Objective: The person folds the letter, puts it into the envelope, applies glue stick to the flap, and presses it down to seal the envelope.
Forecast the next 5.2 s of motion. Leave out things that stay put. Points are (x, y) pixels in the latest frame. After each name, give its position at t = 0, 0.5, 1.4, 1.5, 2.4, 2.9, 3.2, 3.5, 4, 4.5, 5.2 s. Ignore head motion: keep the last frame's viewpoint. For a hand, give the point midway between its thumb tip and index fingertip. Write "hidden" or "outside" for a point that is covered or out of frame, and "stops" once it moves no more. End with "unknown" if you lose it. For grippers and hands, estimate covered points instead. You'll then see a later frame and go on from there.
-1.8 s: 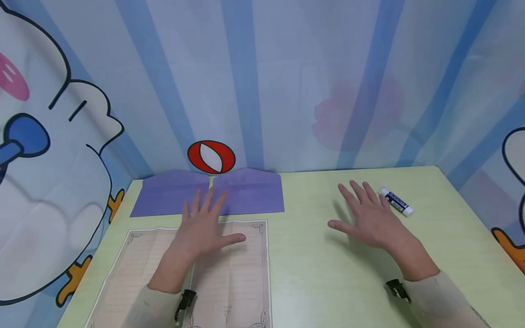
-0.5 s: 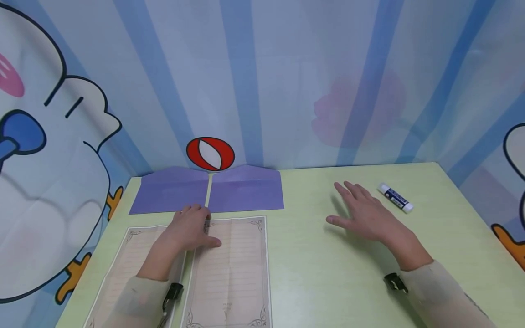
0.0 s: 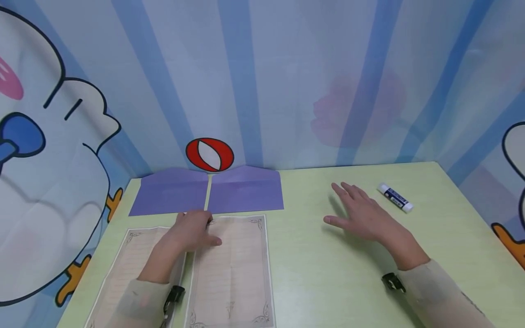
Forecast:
cream letter paper with ornate border: (231, 270) (236, 266) (278, 235) (280, 232) (291, 206) (289, 202) (288, 199) (289, 198) (289, 196) (288, 195) (285, 207)
left hand: (219, 229) (223, 216) (249, 189) (251, 187) (259, 195) (257, 193) (253, 187) (250, 182) (263, 196) (262, 195) (257, 194)

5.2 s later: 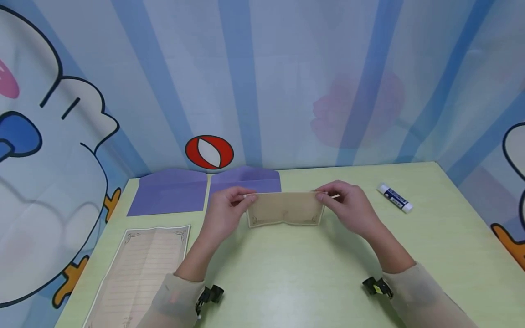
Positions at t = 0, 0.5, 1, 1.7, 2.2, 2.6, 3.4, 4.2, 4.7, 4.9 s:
cream letter paper with ornate border: (285, 208) (291, 217) (294, 248) (284, 203) (288, 201) (289, 215) (289, 213) (296, 228) (303, 220) (307, 216)
left hand: (257, 195) (257, 201) (276, 224) (261, 200) (260, 194) (260, 197) (269, 203) (288, 216) (284, 216) (281, 217)
right hand: (312, 192) (315, 189) (303, 204) (305, 197) (306, 196) (308, 196) (308, 197) (289, 214) (296, 206) (300, 202)

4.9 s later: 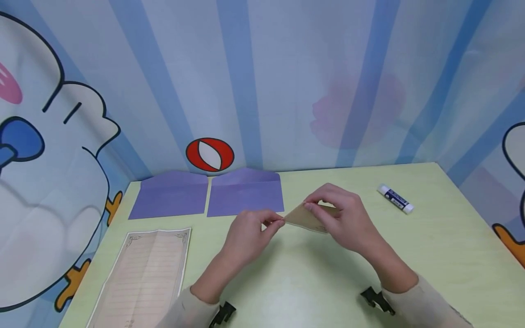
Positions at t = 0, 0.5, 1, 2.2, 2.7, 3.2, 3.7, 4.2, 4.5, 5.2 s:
cream letter paper with ornate border: (308, 218) (296, 231) (287, 215) (299, 189) (313, 182) (323, 188) (325, 191) (324, 192) (324, 192) (322, 181)
purple envelope: (246, 193) (246, 193) (246, 193) (246, 193) (246, 193) (248, 194) (259, 219) (270, 239) (269, 239) (261, 215)
left hand: (282, 218) (287, 217) (271, 204) (268, 203) (237, 188) (233, 199) (241, 212) (246, 223) (243, 227) (236, 195)
right hand: (301, 204) (289, 216) (304, 203) (308, 192) (320, 184) (330, 186) (331, 188) (332, 190) (331, 189) (328, 182)

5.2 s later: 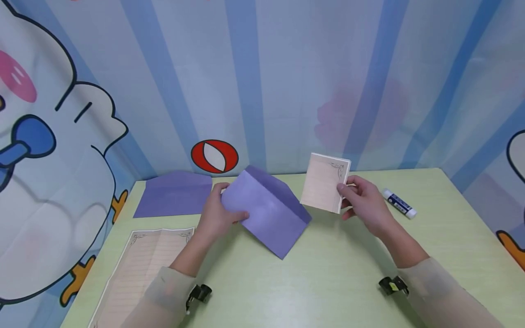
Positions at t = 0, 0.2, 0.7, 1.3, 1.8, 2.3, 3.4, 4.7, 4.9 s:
cream letter paper with ornate border: (325, 183) (317, 185) (307, 190) (301, 197) (297, 200) (296, 200) (298, 201) hidden hidden
purple envelope: (267, 211) (265, 206) (272, 208) (273, 210) (273, 210) (277, 210) (279, 204) (274, 194) (269, 189)
left hand: (240, 196) (240, 188) (248, 191) (250, 189) (250, 189) (254, 190) (260, 195) (252, 192) (248, 191)
right hand: (330, 184) (324, 186) (316, 191) (311, 199) (307, 200) (303, 198) (300, 201) (305, 192) (311, 190)

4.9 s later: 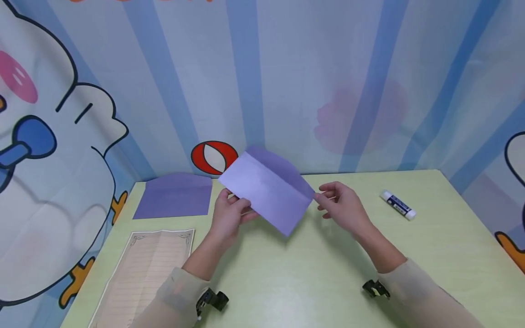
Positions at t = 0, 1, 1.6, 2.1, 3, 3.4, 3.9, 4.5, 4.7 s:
purple envelope: (269, 190) (283, 197) (293, 209) (294, 213) stops
navy and white glue stick: (398, 205) (398, 205) (398, 205) (398, 205) (394, 201) (393, 199) (394, 200) (347, 186) (323, 191)
translucent white glue stick cap: (386, 195) (386, 195) (386, 195) (386, 195) (385, 194) (385, 194) (384, 194) (346, 171) (324, 175)
left hand: (248, 192) (246, 199) (256, 209) (259, 216) (250, 199) (250, 195) (251, 198) (263, 195) (276, 197)
right hand: (311, 191) (317, 199) (325, 208) (325, 210) (355, 192) (383, 193) (385, 202) (339, 185) (318, 188)

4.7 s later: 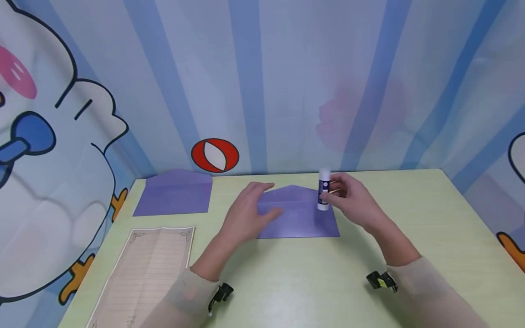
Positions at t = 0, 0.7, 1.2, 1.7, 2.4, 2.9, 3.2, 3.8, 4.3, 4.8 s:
navy and white glue stick: (324, 190) (289, 203) (283, 200) (284, 203) (284, 202) (283, 202) (284, 203) (284, 204) (283, 202) (280, 199)
translucent white glue stick cap: (325, 174) (300, 194) (296, 195) (297, 200) (297, 200) (296, 200) (297, 201) (297, 202) (302, 200) (322, 188)
left hand: (276, 195) (288, 203) (280, 199) (282, 202) (280, 202) (280, 201) (280, 202) (280, 202) (279, 202) (278, 197)
right hand: (319, 187) (289, 200) (297, 189) (295, 195) (294, 195) (294, 194) (294, 198) (297, 197) (298, 198) (317, 186)

